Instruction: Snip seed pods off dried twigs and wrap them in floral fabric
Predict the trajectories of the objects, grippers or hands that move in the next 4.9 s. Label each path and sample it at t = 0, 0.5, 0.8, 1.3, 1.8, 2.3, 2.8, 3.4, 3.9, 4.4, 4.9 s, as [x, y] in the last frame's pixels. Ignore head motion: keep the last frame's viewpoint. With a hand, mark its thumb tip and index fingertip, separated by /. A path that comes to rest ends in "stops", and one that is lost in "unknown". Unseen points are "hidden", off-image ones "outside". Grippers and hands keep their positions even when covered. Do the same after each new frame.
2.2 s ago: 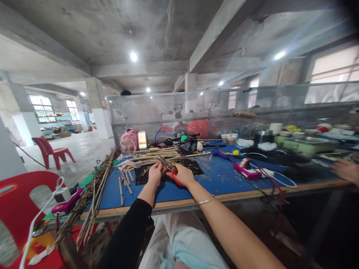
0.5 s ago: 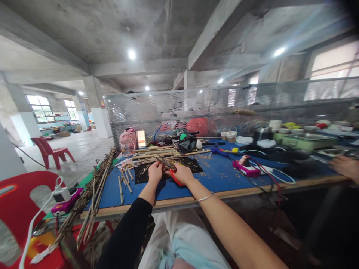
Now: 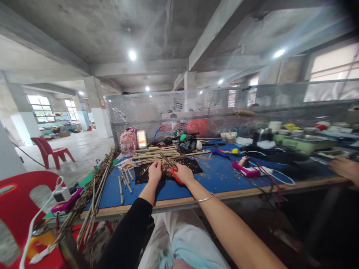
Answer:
red and yellow handled scissors: [172, 168] [171, 169] [170, 169] [170, 169] [173, 166] [176, 157] stops
thin dried twig piece: hidden hidden hidden hidden hidden hidden [150, 169] [149, 165] [160, 156] [162, 156] hidden
left hand: [162, 161]/[163, 164] [162, 164]/[164, 168] [161, 165]/[163, 168] [161, 163]/[163, 168] [161, 163]/[160, 165] [149, 169]/[149, 166] [147, 162]/[146, 164] [149, 159]/[146, 158] [160, 149]/[158, 149] [164, 151]/[163, 153] [133, 171]/[123, 178]
right hand: [167, 170]/[174, 171] [166, 174]/[173, 169] [166, 174]/[173, 170] [166, 173]/[174, 173] [169, 165]/[176, 169] [172, 158]/[177, 161] [173, 160]/[177, 164] [171, 161]/[177, 162] [171, 159]/[176, 161] stops

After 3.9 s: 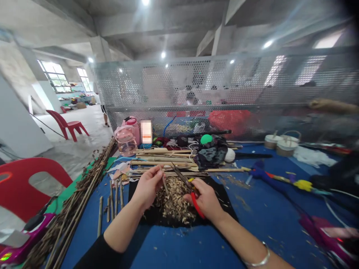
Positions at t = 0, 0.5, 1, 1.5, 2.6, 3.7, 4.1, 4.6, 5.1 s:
thin dried twig piece: [164, 183] [169, 183] hidden hidden hidden [180, 196] [180, 194] [180, 193] [178, 192]
bunch of short cut sticks: [112, 202] [112, 202] [110, 207] [109, 195] [105, 205] stops
left hand: [165, 172]/[163, 167] [173, 178]/[171, 175] [120, 203]/[106, 208] [108, 202]/[101, 203] unknown
right hand: [182, 195]/[190, 194] [182, 194]/[191, 193] [182, 193]/[189, 194] [185, 196]/[191, 196] [183, 193]/[190, 196] [182, 203]/[189, 193] [183, 198]/[192, 197] [181, 201]/[190, 193] [183, 197]/[192, 197]

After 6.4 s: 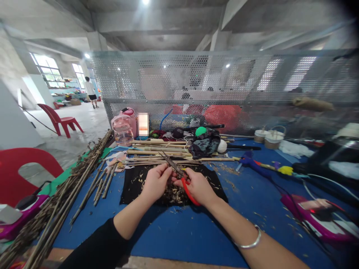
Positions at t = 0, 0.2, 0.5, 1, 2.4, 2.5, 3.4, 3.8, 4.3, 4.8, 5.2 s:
red and yellow handled scissors: [181, 174] [181, 173] [181, 173] [182, 174] [182, 173] [182, 173] [189, 168] [189, 170] [185, 172] stops
thin dried twig piece: [173, 173] [174, 173] [175, 173] [174, 172] [174, 171] [174, 171] [155, 155] [164, 161] [159, 156] [162, 159] [162, 159]
left hand: [175, 169]/[176, 171] [174, 170]/[176, 172] [174, 172]/[178, 169] [173, 170]/[177, 170] [175, 169]/[178, 166] [175, 169]/[178, 167] [150, 153]/[147, 154] [164, 160]/[158, 161] [155, 155]/[154, 157] [162, 158]/[157, 161] [161, 158]/[157, 160]
right hand: [177, 180]/[183, 180] [177, 182]/[184, 178] [176, 182]/[182, 176] [178, 180]/[186, 179] [177, 180]/[184, 179] [177, 179]/[185, 179] [184, 177]/[188, 172] [181, 179]/[190, 177] [179, 182]/[184, 174] [180, 179]/[186, 178] [179, 179]/[188, 179]

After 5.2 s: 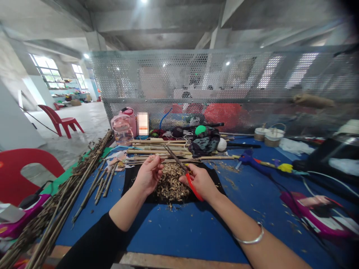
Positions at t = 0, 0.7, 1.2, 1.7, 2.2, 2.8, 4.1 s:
thin dried twig piece: [162, 158] [164, 159] [163, 159] [163, 157] [172, 169] stops
left hand: [161, 157]/[156, 159] [163, 159]/[159, 159] [164, 159]/[160, 159] [162, 157]/[160, 157] [175, 168]/[175, 167] [176, 169]/[178, 169] [175, 167]/[177, 171]

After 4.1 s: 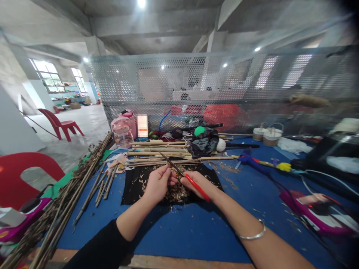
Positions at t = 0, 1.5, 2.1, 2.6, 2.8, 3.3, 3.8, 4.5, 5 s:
left hand: [175, 168]/[177, 172] [174, 169]/[177, 174] [174, 171]/[177, 177] [173, 169]/[175, 171] [173, 169]/[175, 171] [172, 167]/[176, 168] [170, 166]/[173, 164] [172, 169]/[174, 167] [173, 170]/[173, 168]
right hand: [179, 180]/[185, 185] [177, 180]/[185, 181] [175, 183]/[184, 178] [176, 181]/[185, 180] [176, 185]/[183, 178] [174, 184]/[180, 176] [172, 181]/[180, 176] [173, 181]/[183, 180] [175, 183]/[182, 177]

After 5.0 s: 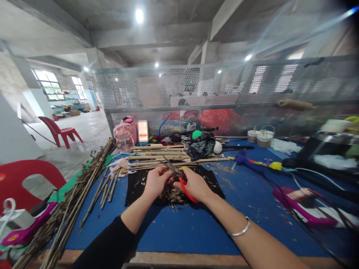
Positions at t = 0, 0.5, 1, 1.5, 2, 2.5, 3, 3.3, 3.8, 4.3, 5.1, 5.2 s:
red and yellow handled scissors: [179, 174] [180, 174] [180, 173] [180, 174] [180, 175] [181, 173] [180, 174] [179, 174] [180, 175] [183, 172] [190, 168] [189, 168]
right hand: [176, 184]/[182, 178] [176, 183]/[182, 178] [176, 181]/[184, 181] [176, 183]/[181, 177] [176, 182]/[183, 179] [177, 180]/[185, 181] [176, 183]/[181, 177] [175, 182]/[180, 177] [176, 181]/[183, 181] [180, 177]/[186, 177] [184, 172]/[188, 173] [184, 171]/[188, 172]

